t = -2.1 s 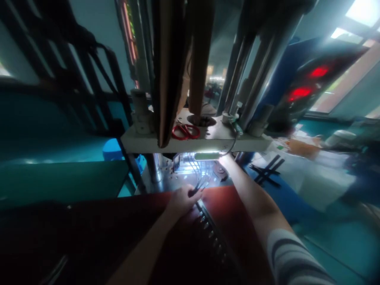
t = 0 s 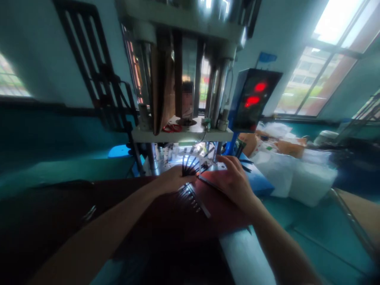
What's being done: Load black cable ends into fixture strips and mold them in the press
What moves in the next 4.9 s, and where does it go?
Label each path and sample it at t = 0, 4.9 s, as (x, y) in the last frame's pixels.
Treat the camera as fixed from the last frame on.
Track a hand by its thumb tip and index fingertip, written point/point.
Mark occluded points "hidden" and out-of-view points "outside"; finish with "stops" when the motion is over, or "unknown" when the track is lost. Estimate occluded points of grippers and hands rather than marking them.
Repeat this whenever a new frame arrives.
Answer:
black fixture strip: (213, 185) (205, 176)
bundle of black cables: (184, 203) (190, 170)
left hand: (197, 178)/(194, 183) (193, 171)/(194, 175)

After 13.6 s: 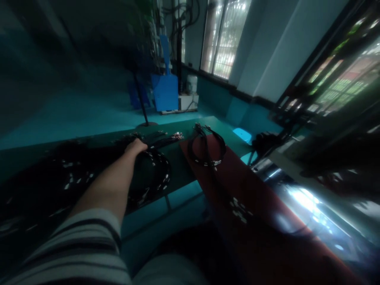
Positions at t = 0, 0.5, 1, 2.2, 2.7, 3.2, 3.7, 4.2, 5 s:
bundle of black cables: (148, 142) (169, 118) outside outside outside outside outside outside outside
left hand: (147, 148)/(141, 146) (154, 127)/(159, 119) (270, 242)/(274, 255) outside outside outside outside outside outside

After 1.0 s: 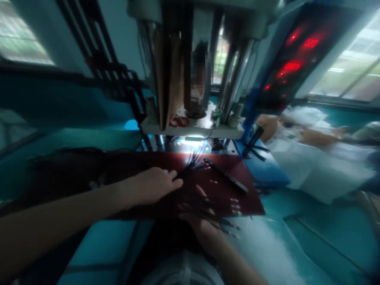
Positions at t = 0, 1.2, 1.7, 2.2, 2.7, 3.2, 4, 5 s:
black fixture strip: (226, 175) (226, 175) (226, 175) (225, 174) (234, 180) (228, 173) (234, 174) (232, 172)
bundle of black cables: (193, 202) (218, 185) (222, 192) (220, 186) (222, 184) (223, 187) (225, 184) (224, 188)
left hand: (167, 186)/(176, 189) (219, 191)/(214, 195) (233, 192)/(230, 195) (228, 185)/(225, 191) (231, 191)/(226, 192) (227, 194)/(225, 196) (231, 192)/(227, 192) (230, 189)/(225, 194)

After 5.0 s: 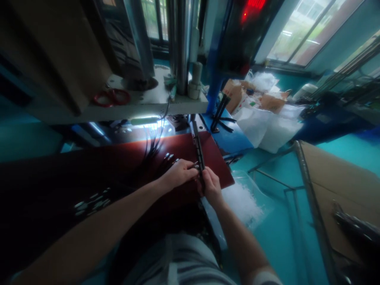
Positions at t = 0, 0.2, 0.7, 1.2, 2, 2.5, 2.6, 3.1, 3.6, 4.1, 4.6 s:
bundle of black cables: (192, 172) (191, 170) (190, 169) (185, 164) (183, 166) (184, 167) (184, 167) (180, 167) stops
left hand: (198, 172)/(194, 179) (198, 165)/(194, 171) (199, 169)/(196, 169) (190, 155)/(189, 153) (194, 160)/(191, 163) (193, 153)/(188, 155) (194, 154)/(188, 157) (192, 152)/(187, 154) (190, 148)/(184, 152) stops
right hand: (204, 169)/(199, 176) (205, 168)/(197, 171) (205, 170)/(201, 158) (206, 168)/(203, 158) (200, 170)/(197, 159) (205, 169)/(201, 159) (205, 169)/(201, 159) (200, 170)/(197, 160) stops

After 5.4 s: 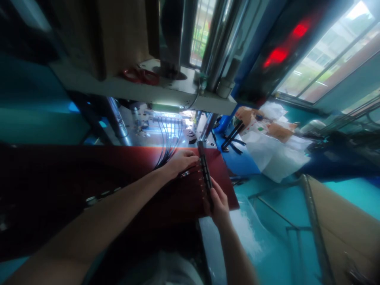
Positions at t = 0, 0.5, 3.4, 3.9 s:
black fixture strip: (205, 173) (203, 171) (205, 187) (205, 187)
bundle of black cables: (166, 154) (166, 154) (181, 147) (207, 165)
bundle of black cables: (190, 178) (185, 180) (179, 177) hidden
left hand: (201, 157)/(197, 163) (197, 157)/(195, 162) (185, 137)/(193, 138) (213, 171)/(212, 179)
right hand: (210, 188)/(207, 177) (206, 187)/(204, 175) (199, 116)/(197, 119) (235, 146)/(234, 148)

